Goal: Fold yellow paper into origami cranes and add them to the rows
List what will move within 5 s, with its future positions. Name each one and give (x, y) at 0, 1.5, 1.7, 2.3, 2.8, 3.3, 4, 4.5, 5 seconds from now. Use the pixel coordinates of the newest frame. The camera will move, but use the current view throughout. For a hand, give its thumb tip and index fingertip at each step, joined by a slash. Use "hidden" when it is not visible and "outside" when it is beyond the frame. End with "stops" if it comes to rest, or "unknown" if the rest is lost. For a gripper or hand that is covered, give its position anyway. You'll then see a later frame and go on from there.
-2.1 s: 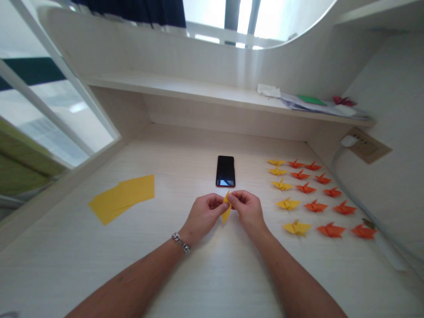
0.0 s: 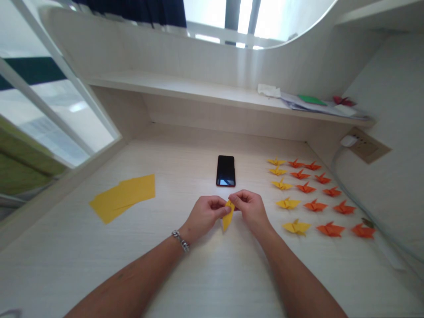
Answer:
yellow origami crane: (229, 214) (229, 196) (227, 197) (227, 196) (227, 202) (227, 204) (227, 205) (227, 204) (222, 196)
left hand: (232, 209)/(232, 210) (228, 202)/(225, 197) (227, 200)/(226, 197) (227, 201)/(225, 196) (228, 203)/(227, 200) (227, 205)/(226, 203) (229, 203)/(226, 200) (230, 203)/(224, 199) (223, 197)/(219, 193)
right hand: (230, 196)/(230, 200) (231, 196)/(236, 193) (229, 199)/(233, 194) (228, 201)/(232, 195) (228, 203)/(229, 200) (231, 202)/(229, 200) (228, 204)/(232, 201) (227, 203)/(236, 199) (229, 199)/(226, 196)

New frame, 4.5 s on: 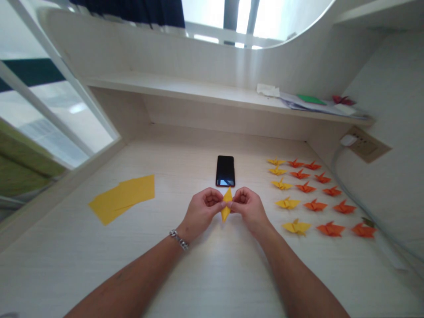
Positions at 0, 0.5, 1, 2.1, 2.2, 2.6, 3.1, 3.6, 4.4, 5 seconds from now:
yellow origami crane: (227, 204) (222, 197) (227, 198) (226, 208) (226, 208) (226, 211) (227, 209) (226, 202) (227, 203) (224, 197)
left hand: (229, 203)/(223, 200) (222, 197)/(218, 193) (225, 200)/(225, 193) (225, 204)/(227, 200) (226, 202)/(226, 199) (227, 205)/(224, 202) (228, 203)/(225, 197) (232, 206)/(231, 204) (230, 205)/(231, 206) (224, 199)/(219, 186)
right hand: (226, 203)/(235, 199) (229, 199)/(226, 196) (227, 199)/(225, 196) (228, 204)/(230, 201) (229, 204)/(230, 200) (228, 206)/(230, 203) (229, 203)/(232, 200) (229, 199)/(227, 196) (230, 198)/(228, 200) (227, 203)/(227, 200)

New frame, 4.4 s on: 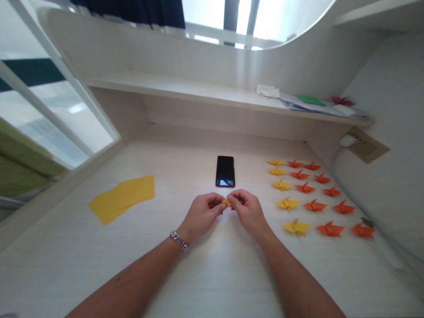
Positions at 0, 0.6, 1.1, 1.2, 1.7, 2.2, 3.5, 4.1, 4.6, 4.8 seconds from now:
yellow origami crane: (227, 203) (224, 198) (225, 193) (225, 193) (226, 199) (226, 202) (224, 198) (225, 200) (226, 205) (226, 205)
left hand: (229, 205)/(231, 206) (223, 199)/(219, 187) (227, 199)/(226, 196) (226, 198)/(226, 196) (225, 200)/(223, 194) (227, 202)/(222, 194) (226, 200)/(226, 196) (225, 200)/(228, 200) (227, 204)/(230, 204) (227, 204)/(230, 205)
right hand: (230, 198)/(228, 201) (227, 203)/(227, 201) (228, 200)/(227, 197) (228, 199)/(227, 196) (228, 202)/(228, 191) (227, 200)/(227, 198) stops

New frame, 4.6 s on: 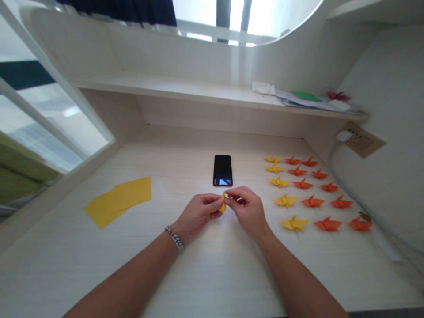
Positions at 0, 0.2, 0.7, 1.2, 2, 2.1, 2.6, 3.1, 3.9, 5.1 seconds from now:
right hand: (228, 200)/(226, 195) (227, 201)/(226, 197) (226, 205)/(225, 200) (228, 207)/(227, 205) (229, 203)/(223, 202) (229, 202)/(223, 202) (229, 202)/(222, 201) (230, 200)/(224, 200) (231, 201)/(227, 203) (227, 200)/(223, 198)

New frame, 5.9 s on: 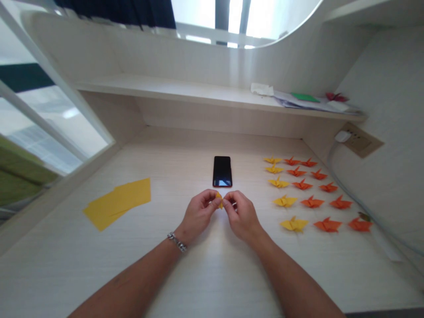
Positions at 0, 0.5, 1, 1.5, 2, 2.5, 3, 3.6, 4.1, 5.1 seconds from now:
right hand: (226, 202)/(224, 204) (223, 200)/(223, 201) (229, 193)/(226, 199) (225, 197)/(224, 201) (226, 202)/(224, 201) (227, 201)/(224, 201) (228, 200)/(226, 192) (227, 205)/(227, 208) (224, 204)/(225, 213) (229, 199)/(229, 206)

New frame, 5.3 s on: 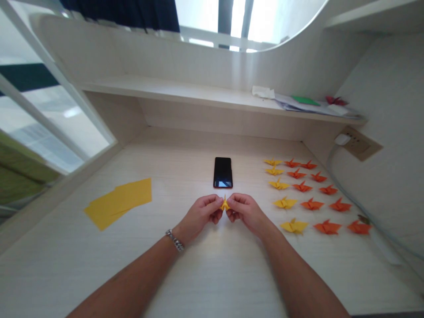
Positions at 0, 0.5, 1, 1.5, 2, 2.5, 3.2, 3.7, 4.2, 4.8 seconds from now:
yellow origami crane: (225, 205) (224, 202) (224, 200) (225, 197) (228, 198) (227, 198) (225, 189) (226, 189) (238, 182) (250, 161)
left hand: (224, 201)/(222, 211) (221, 198)/(221, 207) (218, 197)/(219, 204) (221, 196)/(219, 204) (218, 195)/(219, 206) (210, 191)/(211, 207) (216, 192)/(214, 198) (218, 195)/(216, 202) (222, 201)/(218, 207) (227, 216)/(228, 220)
right hand: (228, 201)/(229, 208) (229, 198)/(227, 204) (235, 193)/(235, 208) (247, 185)/(245, 206) (236, 190)/(236, 199) (235, 190)/(235, 199) (246, 183)/(243, 195) (229, 196)/(231, 194) (242, 188)/(242, 189) (253, 163)/(251, 164)

